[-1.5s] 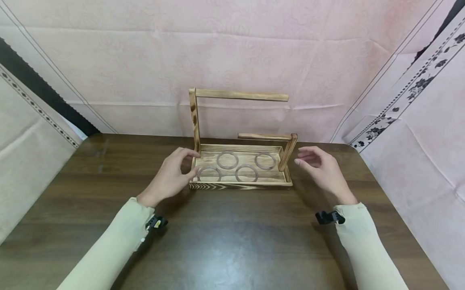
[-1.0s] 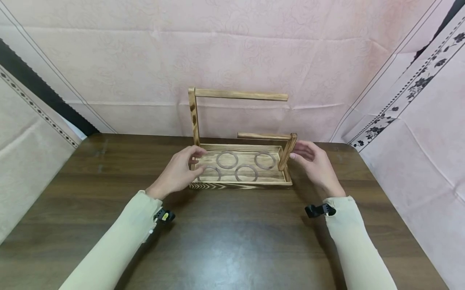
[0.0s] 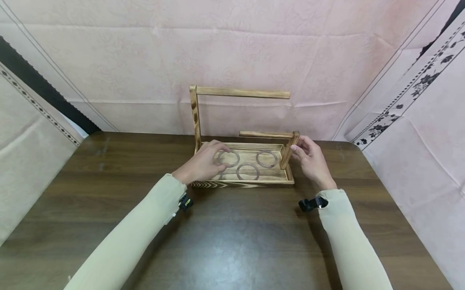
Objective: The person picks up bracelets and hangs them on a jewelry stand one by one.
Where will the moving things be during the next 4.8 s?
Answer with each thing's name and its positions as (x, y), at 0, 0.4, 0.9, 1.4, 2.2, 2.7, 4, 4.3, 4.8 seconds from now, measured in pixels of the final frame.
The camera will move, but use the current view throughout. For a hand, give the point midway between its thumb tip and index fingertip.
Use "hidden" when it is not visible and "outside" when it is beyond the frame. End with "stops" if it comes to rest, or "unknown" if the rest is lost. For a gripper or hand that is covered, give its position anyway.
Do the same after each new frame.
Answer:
left hand: (228, 159) (234, 159) (241, 157) (246, 156) (259, 159) (266, 160) (273, 164) stops

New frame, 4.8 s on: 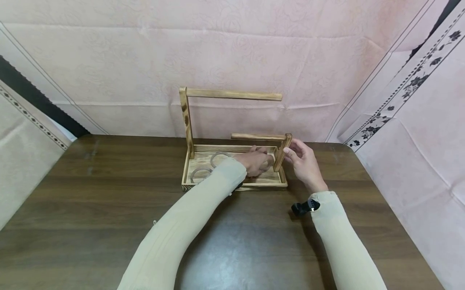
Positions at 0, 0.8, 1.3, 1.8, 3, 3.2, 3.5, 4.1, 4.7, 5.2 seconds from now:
pale translucent bangle: (262, 162) (262, 163) (261, 163) (260, 164) (255, 164) (254, 164) (253, 165) (250, 165) (246, 166) (243, 166)
left hand: (267, 170) (265, 170) (265, 169) (265, 168) (260, 169) (260, 169) (258, 169) (256, 169) (254, 170) (248, 169)

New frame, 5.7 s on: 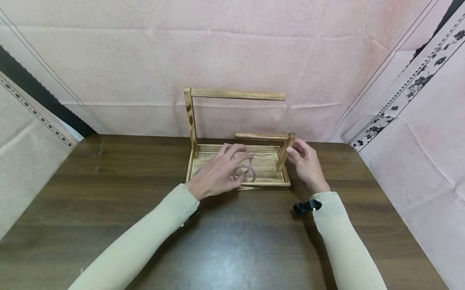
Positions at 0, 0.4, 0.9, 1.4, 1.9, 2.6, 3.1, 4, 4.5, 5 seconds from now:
pale translucent bangle: (241, 164) (238, 160) (236, 157) (235, 155) (233, 151) (236, 147) (238, 145) (245, 144) (250, 144) (254, 144)
left hand: (246, 167) (242, 163) (241, 159) (239, 157) (238, 154) (240, 149) (242, 147) (249, 146) (253, 146) (257, 147)

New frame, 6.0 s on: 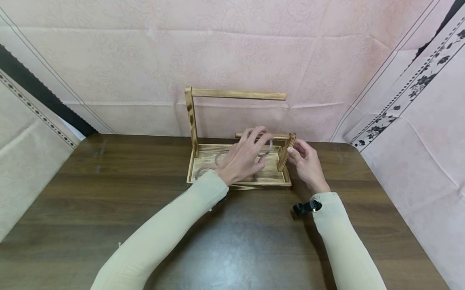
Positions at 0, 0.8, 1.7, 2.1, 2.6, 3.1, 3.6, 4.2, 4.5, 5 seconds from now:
left hand: (266, 147) (274, 147) (278, 147) (274, 149) (259, 157) (250, 164) (249, 174) stops

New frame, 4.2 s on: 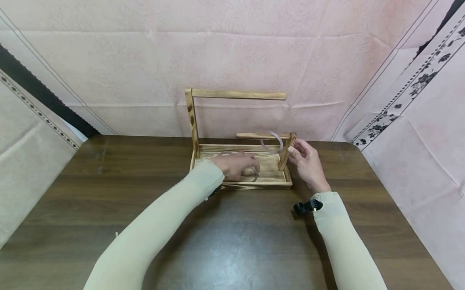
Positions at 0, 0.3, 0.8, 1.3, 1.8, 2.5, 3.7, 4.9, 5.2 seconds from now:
pale translucent bangle: (246, 174) (246, 174) (247, 173) (248, 171) (247, 171) (244, 168) (240, 163) (231, 155) (231, 153)
left hand: (249, 177) (248, 177) (249, 176) (251, 177) (249, 173) (250, 170) (244, 165) (234, 157) (233, 155)

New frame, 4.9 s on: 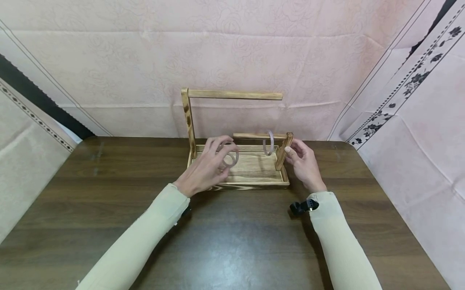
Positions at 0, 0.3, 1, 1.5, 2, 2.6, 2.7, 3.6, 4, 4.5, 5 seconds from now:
pale translucent bangle: (228, 155) (228, 153) (229, 146) (233, 144) (238, 143) (242, 143) (243, 143) (249, 143) stops
left hand: (231, 158) (230, 155) (233, 148) (235, 146) (239, 146) (243, 146) (244, 146) (249, 145) stops

